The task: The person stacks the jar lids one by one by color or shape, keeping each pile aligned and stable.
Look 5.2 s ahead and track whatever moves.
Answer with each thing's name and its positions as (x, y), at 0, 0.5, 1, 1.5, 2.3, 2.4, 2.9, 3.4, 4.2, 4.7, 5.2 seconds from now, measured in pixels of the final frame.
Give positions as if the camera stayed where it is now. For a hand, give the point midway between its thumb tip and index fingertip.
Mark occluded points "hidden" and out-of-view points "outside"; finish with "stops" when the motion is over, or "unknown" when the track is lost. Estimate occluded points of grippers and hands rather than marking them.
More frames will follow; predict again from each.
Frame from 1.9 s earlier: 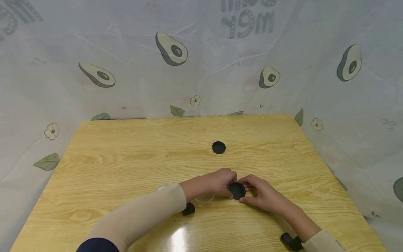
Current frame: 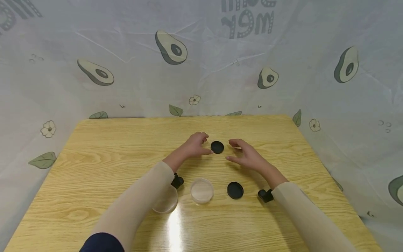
black jar lid: (217, 147) (217, 147) (217, 147) (217, 146) (217, 146) (217, 147) (220, 149) (224, 156) (231, 169) (233, 179) (234, 186)
left hand: (214, 144) (215, 145) (218, 146) (219, 147) (220, 147) (220, 147) (222, 150) (226, 157) (232, 171) (235, 181) (236, 188)
right hand: (231, 149) (229, 145) (225, 147) (223, 147) (223, 148) (223, 147) (225, 151) (230, 158) (237, 171) (240, 181) (241, 188)

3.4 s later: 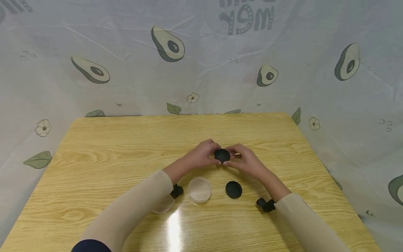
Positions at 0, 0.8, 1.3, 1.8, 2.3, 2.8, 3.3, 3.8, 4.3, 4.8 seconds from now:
black jar lid: (222, 155) (230, 168) (232, 179) (233, 186) stops
left hand: (225, 157) (231, 170) (234, 181) (235, 188) stops
right hand: (228, 157) (236, 171) (239, 181) (239, 188) stops

